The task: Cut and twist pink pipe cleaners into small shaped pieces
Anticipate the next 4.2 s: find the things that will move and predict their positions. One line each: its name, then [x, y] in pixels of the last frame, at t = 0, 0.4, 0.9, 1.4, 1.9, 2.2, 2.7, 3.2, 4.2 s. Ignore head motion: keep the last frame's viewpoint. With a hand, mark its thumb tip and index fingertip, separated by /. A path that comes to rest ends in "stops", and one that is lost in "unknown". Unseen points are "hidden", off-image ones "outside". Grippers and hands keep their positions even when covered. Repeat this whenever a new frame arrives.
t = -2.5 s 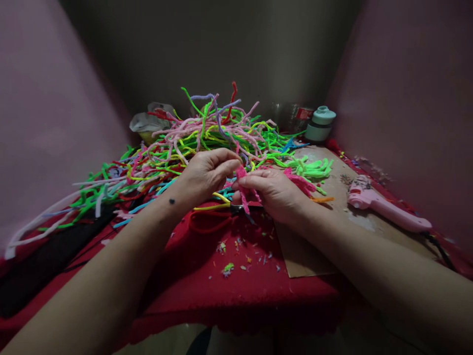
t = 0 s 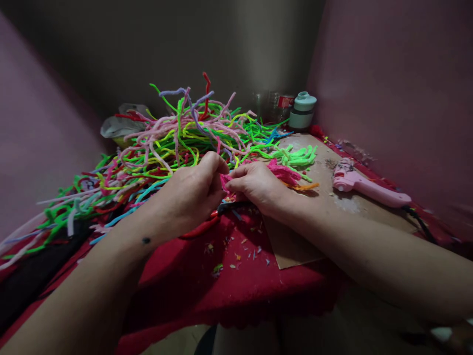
short folded pink pipe cleaner: [225, 182] [225, 185] [229, 188] [223, 177] [225, 169] [225, 169] [227, 171] [231, 164] [237, 171]
left hand: [220, 188]/[226, 176] [218, 192]/[226, 180] [223, 201]/[231, 189] [224, 184]/[221, 168] [228, 183]/[222, 184] [227, 180]/[222, 177] [232, 190]/[230, 173] [236, 177]/[229, 181] [234, 178]/[231, 186]
right hand: [229, 189]/[231, 191] [231, 191]/[232, 195] [229, 197]/[225, 199] [225, 186]/[230, 186] [225, 181]/[228, 179] [223, 178]/[227, 178] [226, 175]/[234, 178] [229, 173]/[235, 171] [230, 182]/[234, 175]

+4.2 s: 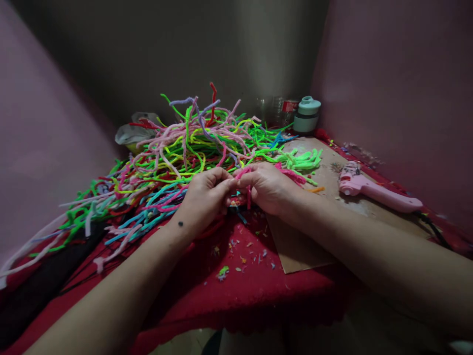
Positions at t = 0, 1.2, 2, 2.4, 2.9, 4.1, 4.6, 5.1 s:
short folded pink pipe cleaner: [242, 175] [231, 166] [234, 165] [232, 171] [229, 176] [226, 172] [224, 183] [223, 172]
left hand: [240, 182]/[237, 190] [237, 177]/[230, 175] [238, 180]/[231, 183] [231, 188]/[228, 188] [228, 197]/[229, 198] [233, 176]/[232, 175] [230, 174]/[223, 175] [233, 176]/[231, 177]
right hand: [236, 186]/[240, 179] [234, 169]/[240, 170] [231, 173]/[235, 173] [227, 181]/[232, 177] [228, 194]/[228, 184] [223, 184]/[230, 192] [222, 190]/[227, 197] [221, 181]/[230, 194]

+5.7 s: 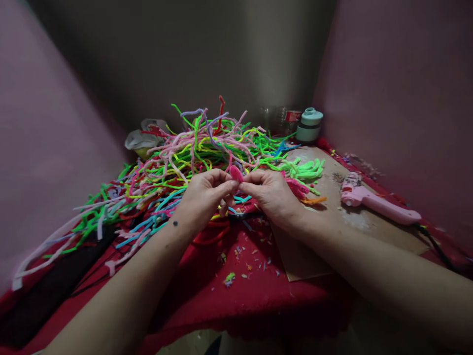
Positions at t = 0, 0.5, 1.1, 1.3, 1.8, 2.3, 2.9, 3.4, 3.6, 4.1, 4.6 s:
short folded pink pipe cleaner: [236, 176] [236, 181] [237, 177] [238, 177] [233, 179] [235, 182] [233, 183] [240, 182] [242, 174] [248, 169] [245, 180]
left hand: [242, 183]/[234, 189] [235, 194]/[237, 198] [238, 189]/[234, 194] [239, 186]/[236, 190] [238, 180]/[236, 187] [244, 186]/[238, 193] [239, 185]/[234, 190] [240, 182]/[235, 190] [243, 192]/[235, 201] [242, 183]/[238, 186] [243, 185]/[239, 188]
right hand: [239, 185]/[238, 193] [241, 190]/[233, 198] [238, 187]/[241, 191] [238, 187]/[241, 192] [236, 189]/[235, 196] [242, 191]/[243, 200] [231, 198]/[236, 207] [233, 191]/[243, 202] [237, 181]/[245, 192] [240, 175]/[248, 181] [243, 171]/[245, 179]

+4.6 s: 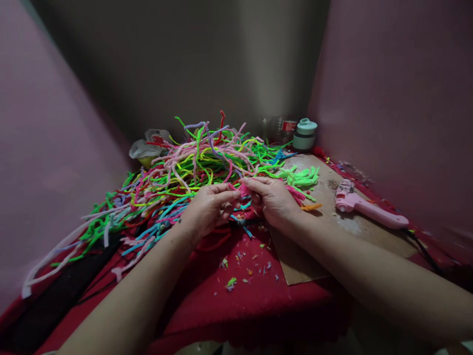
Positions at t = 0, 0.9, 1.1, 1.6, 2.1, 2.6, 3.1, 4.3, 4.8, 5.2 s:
short folded pink pipe cleaner: [245, 188] [249, 183] [253, 184] [254, 185] [252, 185] [243, 191] [243, 192] [248, 183] [252, 188] [255, 181]
right hand: [243, 180]/[245, 188] [241, 186]/[242, 191] [239, 189]/[242, 196] [240, 192]/[245, 198] [241, 192]/[244, 196] [242, 185]/[244, 195] [244, 178]/[246, 198] [239, 188]/[242, 193] [240, 193]/[243, 199] [243, 190]/[247, 195]

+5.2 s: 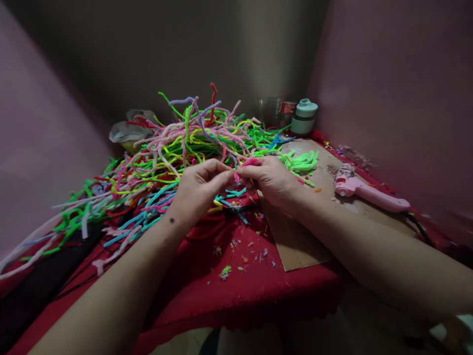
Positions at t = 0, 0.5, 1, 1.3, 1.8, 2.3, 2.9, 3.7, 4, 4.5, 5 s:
short folded pink pipe cleaner: [251, 163] [247, 172] [249, 163] [246, 166] [247, 169] [243, 175] [273, 166] hidden hidden hidden hidden
long pink pipe cleaner: [224, 154] [224, 154] [224, 154] [224, 154] [224, 154] [224, 154] [220, 161] [217, 167] [201, 162] [226, 168] [234, 160]
left hand: [234, 176]/[236, 181] [233, 186]/[233, 192] [223, 174]/[229, 172] [237, 181]/[238, 198] [238, 186]/[236, 198] [238, 194]/[232, 202] [267, 163]/[260, 171] [205, 183]/[202, 190] [198, 173]/[194, 179] [214, 181]/[213, 183] [214, 178]/[208, 189]
right hand: [238, 174]/[242, 179] [238, 180]/[240, 188] [237, 176]/[244, 181] [237, 179]/[238, 182] [235, 177]/[239, 183] [232, 179]/[235, 187] [209, 230]/[232, 233] [215, 235]/[235, 238] [216, 202]/[226, 215] [231, 164]/[224, 168] [270, 132]/[259, 132]

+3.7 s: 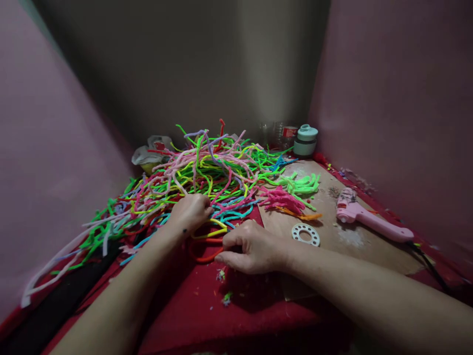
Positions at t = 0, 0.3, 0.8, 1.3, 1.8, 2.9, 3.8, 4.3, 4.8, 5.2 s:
long pink pipe cleaner: [223, 190] [209, 187] [230, 196] [237, 189] [238, 185] [236, 184] [231, 186] [235, 183] stops
scissors with red and yellow handles: [216, 242] [216, 242] [216, 242] [216, 242] [216, 242] [216, 242] [228, 243] [229, 235] [225, 216] [222, 202]
left hand: [212, 205]/[209, 210] [206, 197]/[202, 201] [220, 205]/[219, 207] [220, 202]/[214, 212] [218, 198]/[214, 206] [213, 199]/[217, 190] [220, 243]/[228, 237] [218, 239]/[221, 234] unknown
right hand: [219, 259]/[238, 262] [221, 227]/[230, 239] [235, 193]/[229, 193] [271, 161]/[261, 163] [260, 165]/[253, 167] [253, 178]/[253, 179] [256, 178]/[257, 177] [257, 176]/[259, 174] [256, 175]/[258, 176] [254, 177]/[254, 177]

